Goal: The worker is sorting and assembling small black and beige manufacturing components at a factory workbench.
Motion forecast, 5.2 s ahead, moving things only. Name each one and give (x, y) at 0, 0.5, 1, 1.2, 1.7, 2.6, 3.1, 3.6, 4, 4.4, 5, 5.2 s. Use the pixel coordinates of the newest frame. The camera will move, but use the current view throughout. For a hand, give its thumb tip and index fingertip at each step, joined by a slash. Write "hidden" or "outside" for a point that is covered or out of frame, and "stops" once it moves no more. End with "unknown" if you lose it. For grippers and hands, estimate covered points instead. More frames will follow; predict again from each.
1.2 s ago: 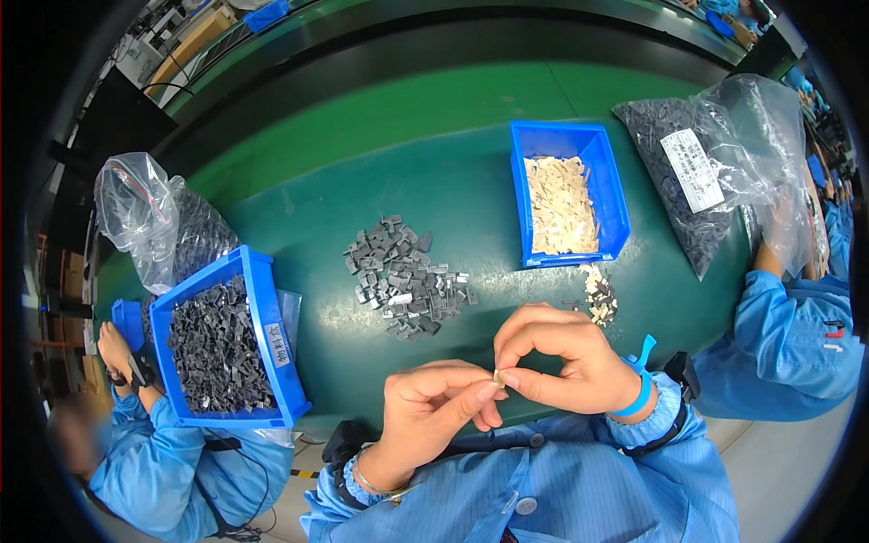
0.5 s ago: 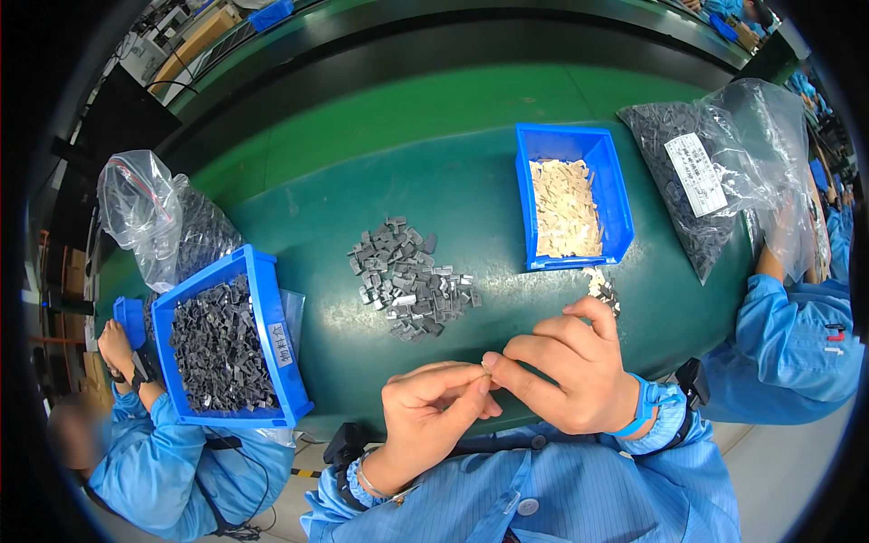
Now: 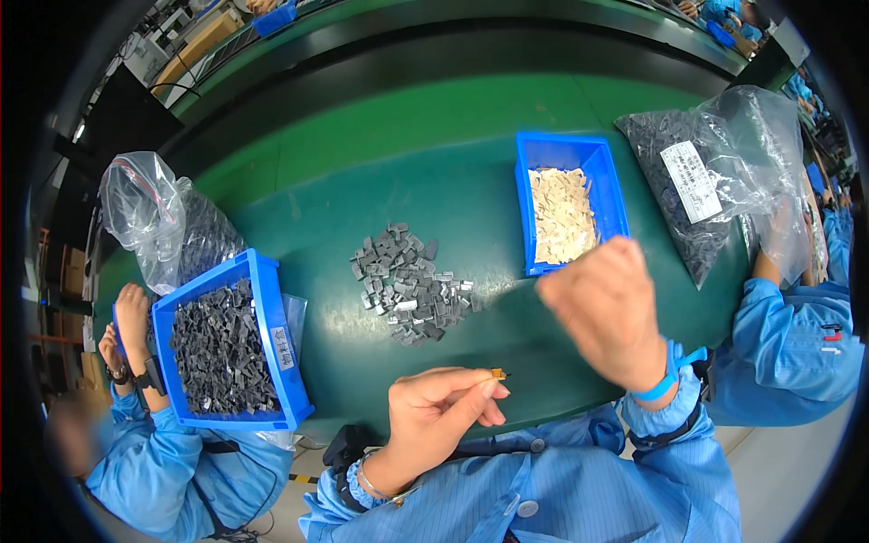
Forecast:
small black adhesive strip with beige backing: (500, 375) (495, 358) (489, 362) (483, 360) (480, 355) (483, 367) (492, 369) (487, 385) (495, 396) (508, 401) (517, 333) (518, 333)
beige backing paper scrap: hidden hidden hidden hidden hidden (502, 348) (493, 363) (591, 195) hidden hidden hidden hidden
left hand: (488, 384)/(498, 376) (476, 369)/(502, 368) (486, 374)/(493, 354) (478, 372)/(481, 354) (477, 371)/(480, 352) (479, 383)/(480, 364) (492, 387)/(495, 368) (476, 398)/(488, 394) (478, 412)/(489, 409) (488, 413)/(502, 415) (420, 354)/(404, 333) (426, 345)/(418, 327)
right hand: (558, 309)/(555, 298) (565, 302)/(567, 291) (509, 369)/(506, 354) (503, 369)/(500, 357) (495, 370)/(494, 355) (522, 352)/(520, 339) (515, 374)/(505, 366) (609, 205)/(611, 199) (530, 358)/(530, 348) (515, 394)/(518, 386) (527, 338)/(529, 333) (529, 338)/(531, 334)

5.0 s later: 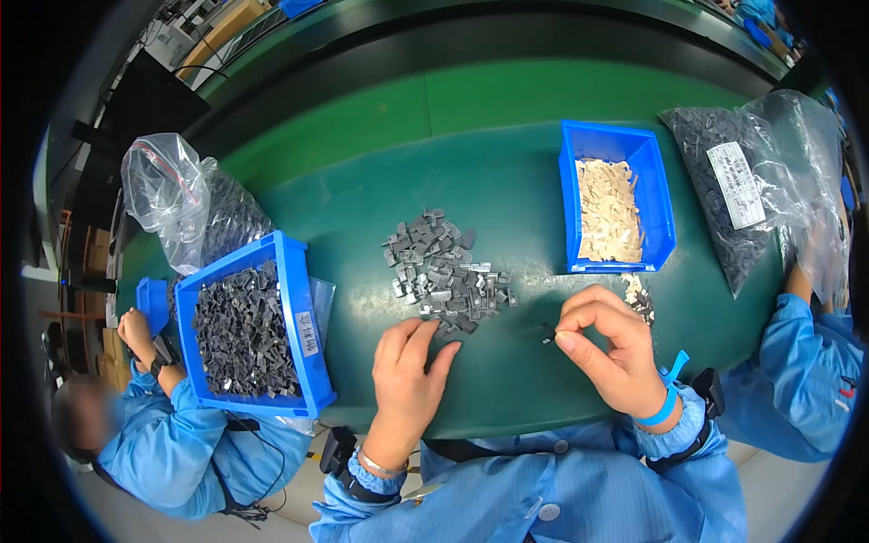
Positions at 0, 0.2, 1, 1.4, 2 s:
small black adhesive strip with beige backing: (550, 334) (550, 334) (537, 330) (539, 349) (570, 361)
small dark grey plastic piece: hidden hidden (463, 336) (525, 361) (546, 382)
left hand: (447, 345)/(432, 324) (454, 337)/(447, 318) (458, 351)/(451, 344) (510, 382)/(525, 372) (531, 396)/(550, 360)
right hand: (559, 339)/(563, 334) (561, 340)/(564, 335) (537, 364)/(543, 336) (526, 404)/(542, 356) (551, 393)/(569, 360)

